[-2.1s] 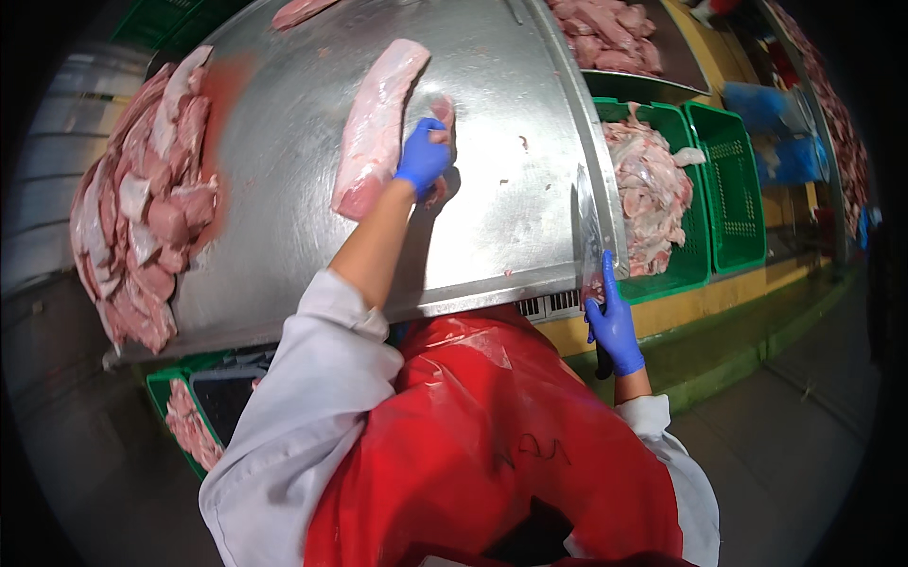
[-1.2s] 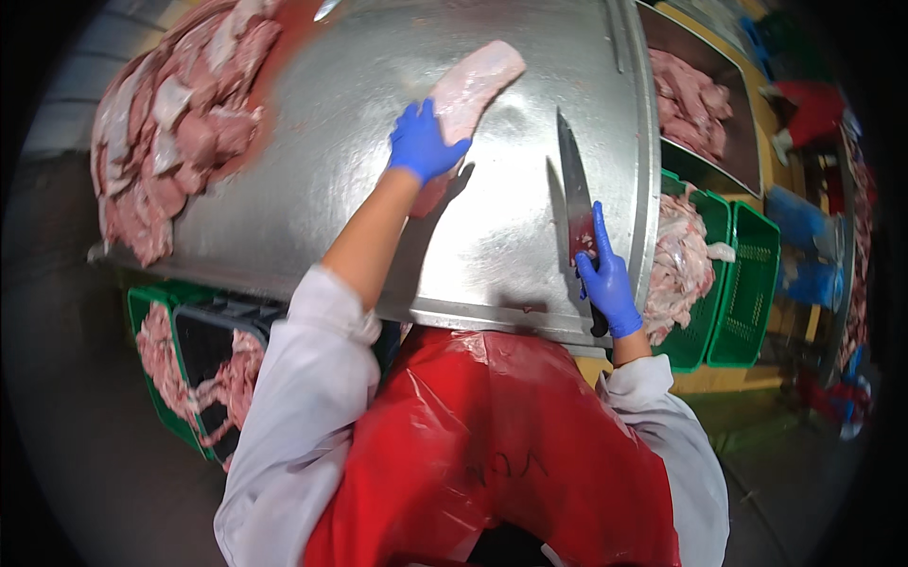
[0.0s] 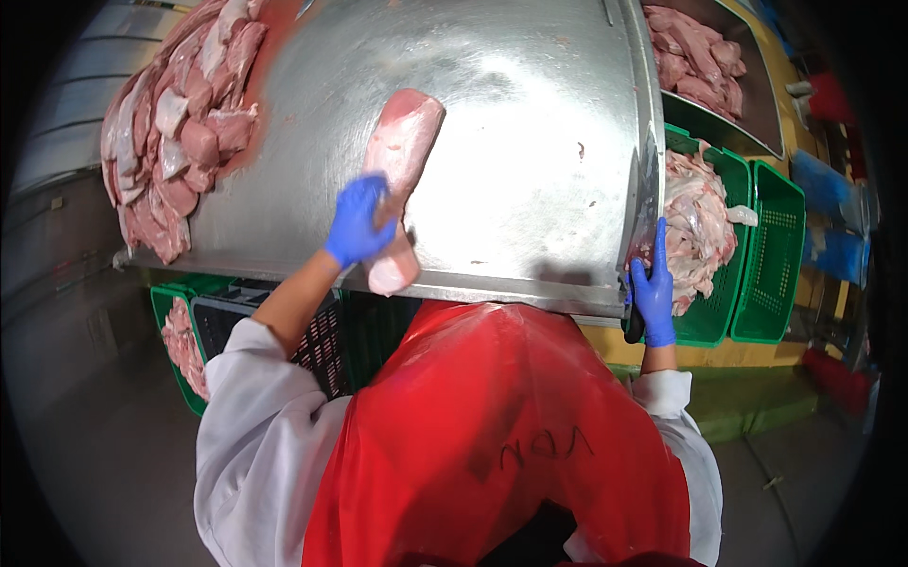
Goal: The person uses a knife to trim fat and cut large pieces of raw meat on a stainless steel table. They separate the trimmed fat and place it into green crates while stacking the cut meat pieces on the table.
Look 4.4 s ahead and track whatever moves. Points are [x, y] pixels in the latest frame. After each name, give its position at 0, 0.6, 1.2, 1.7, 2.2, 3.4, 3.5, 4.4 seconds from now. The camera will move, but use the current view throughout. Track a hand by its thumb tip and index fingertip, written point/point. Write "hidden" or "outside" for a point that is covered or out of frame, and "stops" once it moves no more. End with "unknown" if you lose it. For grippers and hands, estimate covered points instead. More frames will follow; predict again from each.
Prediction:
large black-handled knife: [641, 244] [591, 200] [422, 82] [595, 142] [600, 156] [555, 253] [584, 231] [525, 189]
long pork loin: [393, 187] [387, 167] [386, 175] [423, 151] [420, 146] stops
left hand: [395, 234]/[386, 193] [431, 112]/[427, 112] [404, 113]/[388, 115] [485, 162]/[483, 111] [499, 130]/[498, 125] [449, 117]/[443, 123] [455, 123]/[443, 128] [477, 122]/[474, 128]
right hand: [636, 262]/[663, 220] [592, 227]/[612, 180] [433, 96]/[428, 56] [582, 154]/[614, 124] [585, 164]/[619, 135] [567, 272]/[570, 227] [586, 261]/[596, 216] [527, 201]/[524, 153]

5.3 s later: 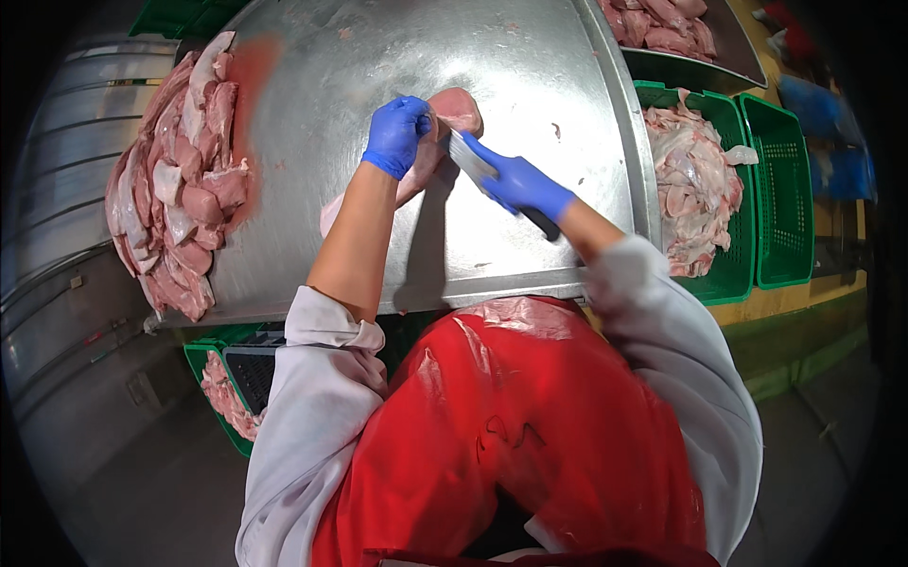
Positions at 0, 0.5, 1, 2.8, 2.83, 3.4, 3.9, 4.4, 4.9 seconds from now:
large black-handled knife: [477, 167] [437, 137] [451, 191] [357, 232] [366, 246] [327, 221] [341, 273] [339, 268] [448, 138]
long pork loin: [409, 163] [407, 162] [403, 163] [370, 177] stops
long strip of fat and membrane: [430, 125] [424, 123] [389, 136] [225, 216] [219, 223] [194, 246] hidden hidden hidden
left hand: [419, 107]/[421, 111] [414, 101]/[416, 105] [368, 101]/[370, 104] [161, 187]/[160, 181] [154, 194]/[154, 183] [117, 221]/[120, 219] unknown
right hand: [484, 180]/[464, 136] [449, 160]/[435, 118] [459, 203]/[439, 159] [372, 248]/[354, 209] [379, 260]/[359, 221] [340, 236]/[324, 206] [336, 268]/[317, 231] [351, 281]/[321, 242] [465, 155]/[445, 111]

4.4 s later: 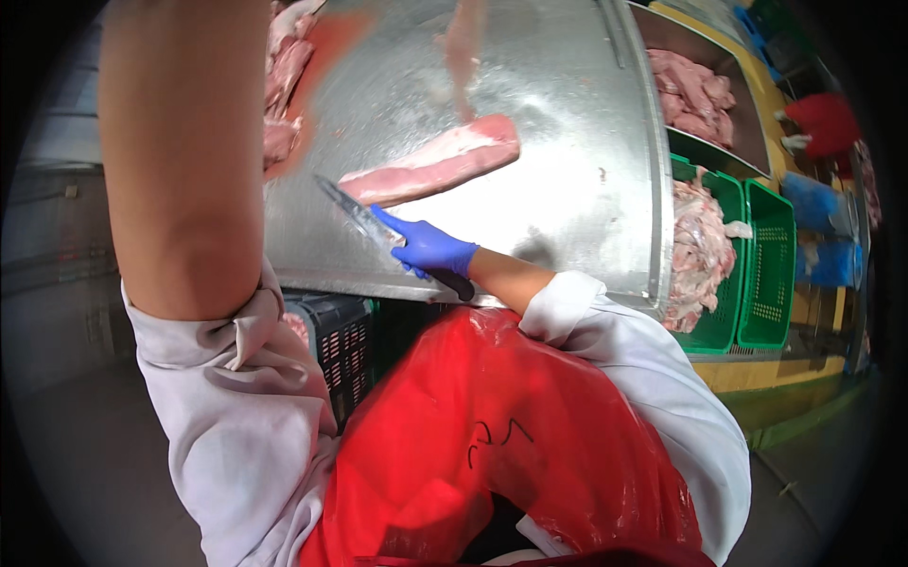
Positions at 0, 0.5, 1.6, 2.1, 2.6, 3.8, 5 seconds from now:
large black-handled knife: [387, 237] [514, 155] [527, 280] [519, 143] [482, 150] [465, 196] [447, 158]
long pork loin: [433, 164] [433, 164] [439, 181] [444, 179] [445, 184] [438, 175] [444, 188]
thin strip of fat: hidden hidden hidden hidden hidden [436, 138] [420, 171]
right hand: [397, 252]/[376, 207] [525, 173]/[518, 132] [538, 274]/[534, 226] [519, 163]/[538, 126] [484, 162]/[489, 126] [462, 199]/[460, 163] [452, 164]/[443, 130]

